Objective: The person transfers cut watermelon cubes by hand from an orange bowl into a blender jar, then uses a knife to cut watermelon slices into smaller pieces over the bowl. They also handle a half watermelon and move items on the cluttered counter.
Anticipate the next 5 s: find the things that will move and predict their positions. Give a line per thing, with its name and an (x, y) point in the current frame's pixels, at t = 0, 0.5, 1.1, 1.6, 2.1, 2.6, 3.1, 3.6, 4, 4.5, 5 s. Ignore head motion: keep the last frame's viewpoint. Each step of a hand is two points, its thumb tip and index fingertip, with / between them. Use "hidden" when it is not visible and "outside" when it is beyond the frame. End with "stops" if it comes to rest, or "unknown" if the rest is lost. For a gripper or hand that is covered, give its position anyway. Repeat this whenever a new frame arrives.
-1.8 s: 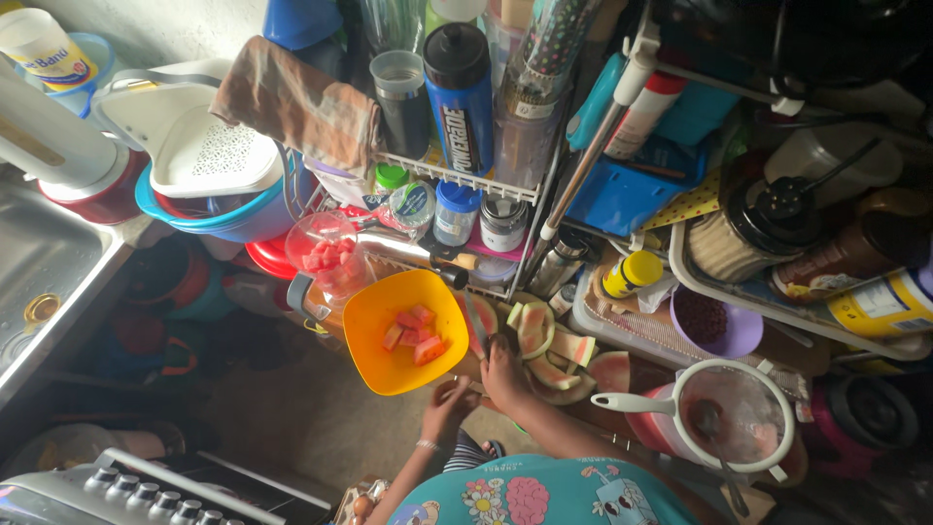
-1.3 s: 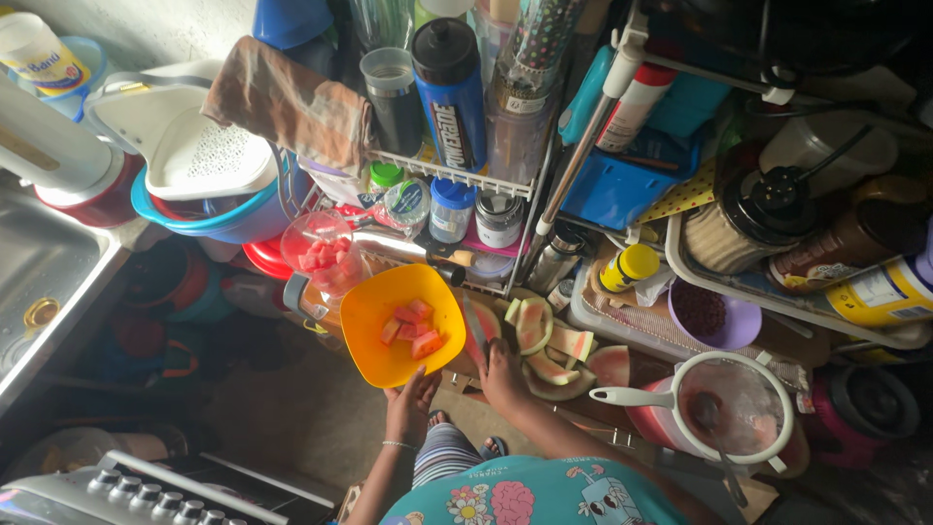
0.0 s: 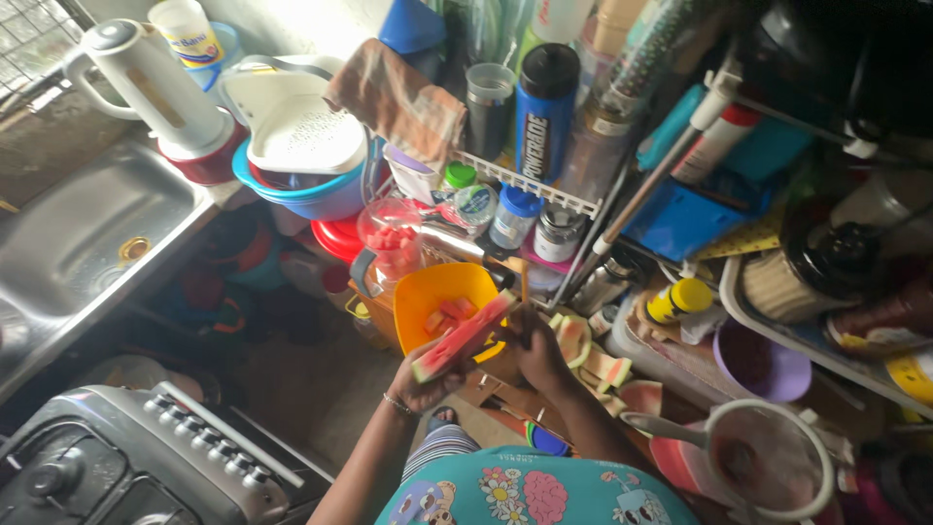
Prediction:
watermelon slice: (464, 337) (427, 322) (432, 322) (442, 315) (449, 305) (451, 297) (433, 300) (429, 296) (425, 297) (438, 299) (441, 313)
kitchen knife: (523, 293) (470, 303) (464, 320) (460, 321) (450, 314) (450, 305) (461, 286) (482, 264) (475, 258) (456, 265) (440, 283)
left hand: (441, 330)/(479, 335) (408, 312)/(431, 297) (416, 314)/(436, 306) (427, 311)/(448, 304) (436, 305)/(452, 298) (436, 301)/(454, 294) (424, 299)/(446, 292) (413, 289)/(434, 282) (409, 289)/(432, 282) (420, 291)/(440, 288) (421, 299)/(441, 297)
right hand: (498, 332)/(510, 322) (482, 332)/(481, 310) (474, 334)/(480, 331) (471, 343)/(476, 328) (465, 332)/(468, 331) (469, 342)/(474, 338) (472, 309)/(476, 302) (481, 288)/(489, 275) (471, 281)/(477, 270) (465, 295)/(461, 286) (447, 323)/(445, 312)

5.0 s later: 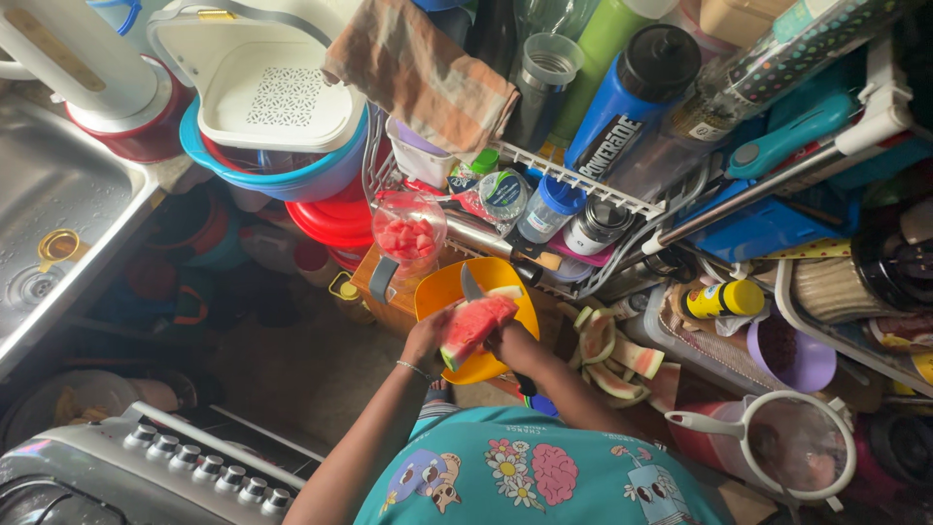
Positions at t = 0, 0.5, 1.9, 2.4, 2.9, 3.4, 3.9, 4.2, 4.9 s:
watermelon slice: (477, 324) (463, 316) (458, 298) (478, 306) (487, 301) (487, 299) (471, 301) (481, 307) (488, 300)
kitchen knife: (472, 290) (510, 293) (491, 326) (498, 281) (470, 294) (494, 347) (499, 293) (505, 274) (487, 290)
left hand: (449, 306)/(468, 301) (443, 298)/(459, 297) (441, 287)/(456, 284) (464, 297)/(490, 291) (470, 294)/(496, 293) (472, 303)/(493, 289) (459, 298)/(482, 293) (470, 298)/(492, 287) (472, 296)/(496, 289)
right hand: (485, 335)/(480, 321) (515, 314)/(525, 317) (496, 348)/(495, 353) (505, 310)/(511, 311) (488, 325)/(481, 337) (483, 330)/(487, 350) (507, 319)/(517, 318) (505, 302)/(518, 304) (487, 317)/(486, 316)

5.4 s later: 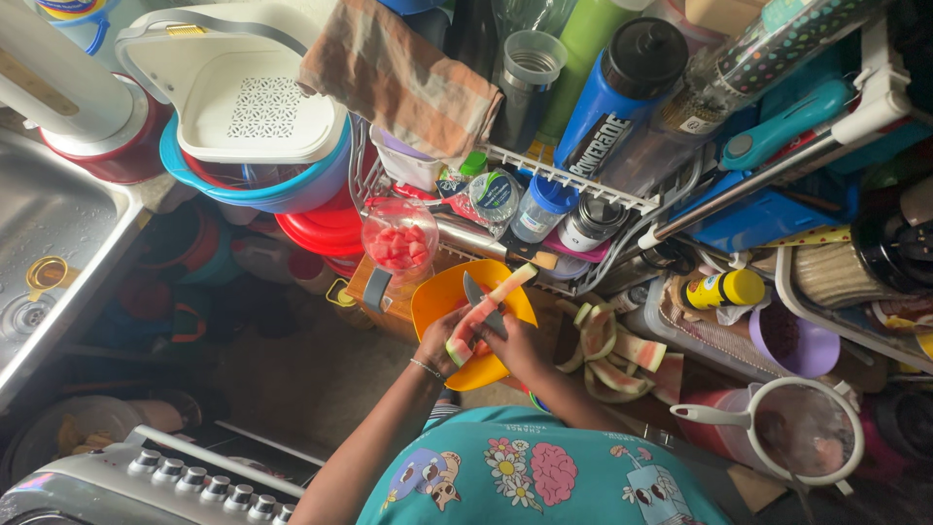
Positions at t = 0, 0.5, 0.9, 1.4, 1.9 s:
kitchen knife: (485, 309) (495, 288) (477, 293) (463, 304) (471, 302)
left hand: (470, 308)/(491, 302) (468, 337)/(484, 301) (468, 338)/(488, 301) (468, 319)/(475, 316) (461, 330)/(468, 312)
right hand: (476, 328)/(487, 308) (483, 318)/(498, 320) (477, 318)/(491, 318) (476, 331)/(476, 346) (473, 327)/(480, 352)

